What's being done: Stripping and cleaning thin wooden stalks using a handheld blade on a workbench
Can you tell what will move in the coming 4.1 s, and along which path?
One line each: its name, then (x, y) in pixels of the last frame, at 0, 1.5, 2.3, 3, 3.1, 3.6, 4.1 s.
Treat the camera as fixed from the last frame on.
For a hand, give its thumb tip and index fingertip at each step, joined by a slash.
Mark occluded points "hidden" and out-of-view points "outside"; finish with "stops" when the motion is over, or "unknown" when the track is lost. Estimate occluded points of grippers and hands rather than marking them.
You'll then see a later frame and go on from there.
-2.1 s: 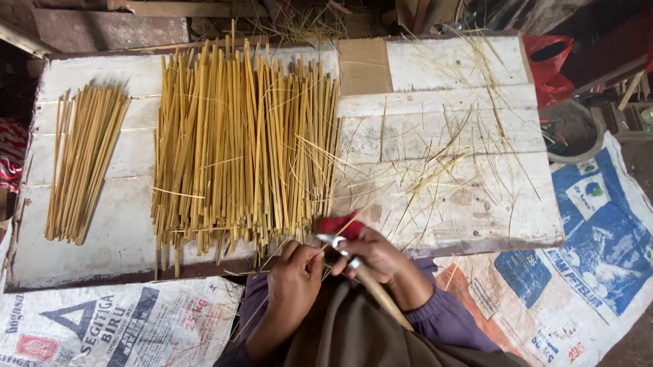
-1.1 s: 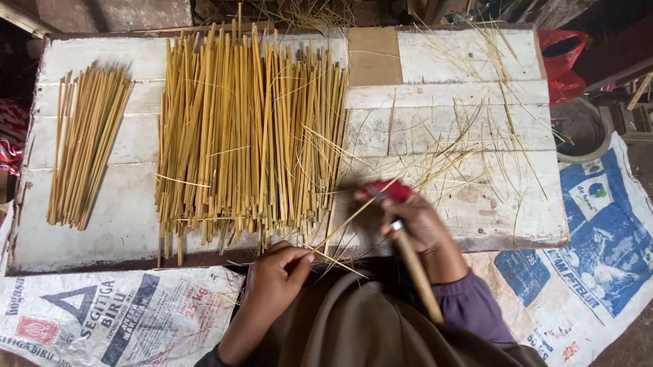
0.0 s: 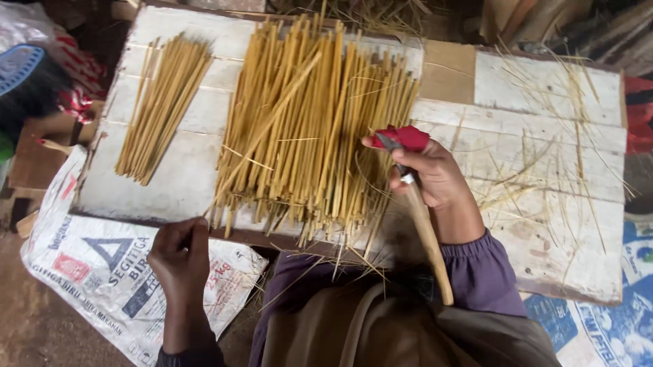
wooden-handled knife: (421, 217) (453, 282) (408, 306) (438, 299) (445, 298) (462, 292) (464, 285)
thin bamboo stick: (262, 135) (202, 122) stops
thin bamboo stick: hidden (409, 224) (397, 239) (423, 223) (424, 222) (407, 243) (403, 245)
left hand: (199, 224)/(202, 221) (344, 264)/(345, 251) (367, 271)/(371, 268) (380, 269)/(385, 263) (379, 272)/(385, 270) (364, 282)/(374, 276) (365, 282)/(365, 277)
right hand: (393, 156)/(377, 135) (439, 216)/(428, 200) (381, 268)/(368, 253) (406, 255)/(391, 245) (410, 250)/(392, 237) (439, 234)/(421, 212) (447, 226)/(437, 212)

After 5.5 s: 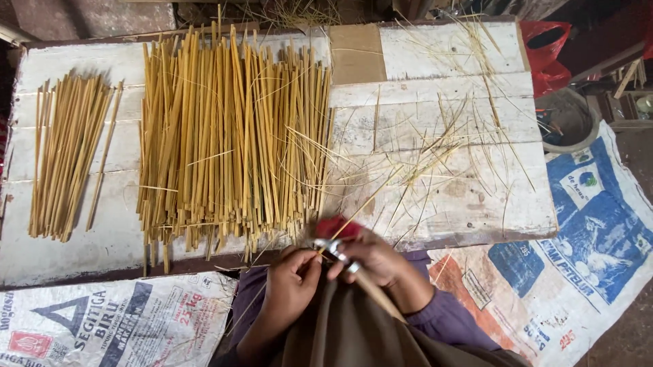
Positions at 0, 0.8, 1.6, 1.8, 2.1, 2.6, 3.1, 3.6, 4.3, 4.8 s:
wooden-handled knife: (367, 282) (379, 267) (366, 276) (417, 252) (424, 240) (398, 262) (368, 271) (379, 264) (385, 261) (404, 256)
thin bamboo stick: (339, 232) (328, 239) (326, 245) (343, 233) (337, 232) (333, 233) (315, 245) (312, 256) (312, 261) (316, 269)
left hand: (316, 262)/(319, 257) (310, 260)/(311, 253) (312, 263)/(313, 251) (309, 268)/(310, 262) (306, 265)/(305, 259) (306, 258)/(306, 253) (310, 251)/(308, 247) (312, 260)/(317, 243) (317, 259)/(318, 259) (326, 264)/(328, 266)
right hand: (336, 252)/(323, 232) (349, 230)/(344, 230) (338, 248)/(334, 246) (390, 203)/(379, 191) (411, 191)/(402, 162) (372, 212)/(356, 189) (335, 237)/(321, 221) (350, 227)/(338, 206) (359, 222)/(345, 214) (380, 208)/(390, 209)

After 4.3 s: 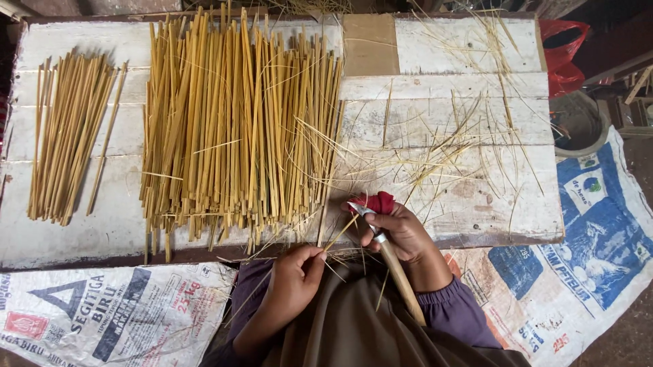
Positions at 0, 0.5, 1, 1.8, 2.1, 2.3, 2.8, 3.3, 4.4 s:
wooden-handled knife: (391, 260) (411, 256) (411, 256) (435, 261) (426, 264) (395, 267) (379, 283) (375, 288) (420, 251)
thin bamboo stick: (316, 257) (321, 265) (325, 268) (302, 217) (276, 243) (314, 249) (339, 241) (339, 246) (351, 239)
left hand: (322, 255)/(323, 255) (331, 260)/(332, 262) (330, 266)/(336, 268) (311, 207)/(315, 197) (304, 221)/(300, 221) (326, 240)/(324, 243) (324, 259)/(327, 250) (323, 263)/(326, 260) (321, 273)/(326, 267)
right hand: (366, 219)/(352, 211) (389, 206)/(399, 207) (391, 209)/(395, 210) (425, 222)/(420, 195) (433, 199)/(395, 190) (378, 218)/(371, 214) (348, 242)/(337, 231) (348, 255)/(337, 242) (401, 194)/(388, 181)

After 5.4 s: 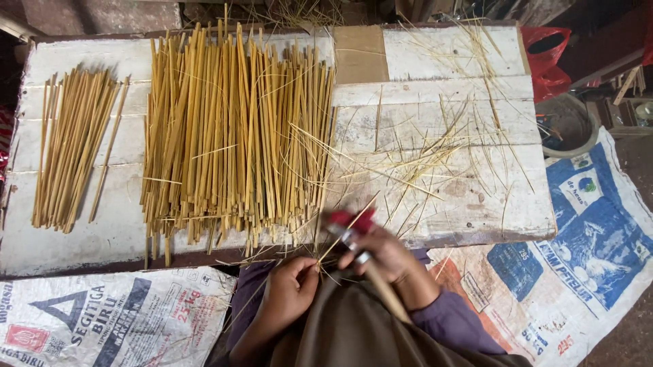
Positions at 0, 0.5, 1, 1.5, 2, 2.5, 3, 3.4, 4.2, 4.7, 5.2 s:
wooden-handled knife: (372, 272) (364, 285) (368, 275) (400, 251) (415, 247) (400, 253) (372, 270) (370, 275) (416, 267) (376, 280) (375, 273)
thin bamboo stick: (324, 254) (327, 253) (325, 247) (319, 246) (321, 246) (316, 249) (307, 250) (310, 257) (265, 249) (354, 221) (353, 219)
left hand: (315, 269)/(317, 263) (315, 269)/(317, 265) (313, 263)/(312, 260) (306, 262)/(305, 261) (306, 265)/(304, 263) (306, 258)/(302, 263) (308, 250)/(303, 252) (316, 258)/(317, 249) (265, 256)/(255, 250) (319, 266)/(327, 270) (317, 259)/(320, 258)
right hand: (351, 242)/(341, 223) (334, 260)/(333, 260) (340, 244)/(321, 229) (377, 201)/(378, 197) (395, 193)/(379, 178) (380, 207)/(362, 201) (343, 235)/(338, 232) (341, 238)/(352, 235) (440, 195)/(380, 194) (349, 242)/(353, 248) (349, 238)/(337, 214)

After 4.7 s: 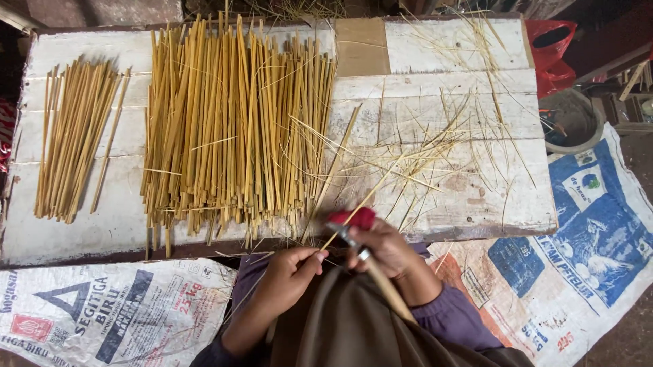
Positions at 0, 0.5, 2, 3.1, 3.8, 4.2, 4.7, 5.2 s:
wooden-handled knife: (375, 271) (375, 264) (376, 264) (416, 241) (390, 248) (360, 271) (391, 258) (419, 223)
thin bamboo stick: (355, 212) (353, 210) (340, 230) (352, 215) (320, 231) (305, 252) (305, 257) (304, 219)
left hand: (319, 257)/(327, 260) (317, 250)/(320, 249) (314, 257)/(317, 253) (305, 263)/(307, 261) (305, 254)/(301, 230) (312, 250)/(316, 246) (312, 252)/(316, 250) (258, 272)/(265, 262)
right hand: (350, 233)/(354, 239) (350, 229)/(337, 205) (349, 235)/(341, 226) (394, 191)/(388, 183) (365, 205)/(361, 196) (331, 242)/(316, 220) (361, 209)/(357, 199) (401, 168)/(394, 150)

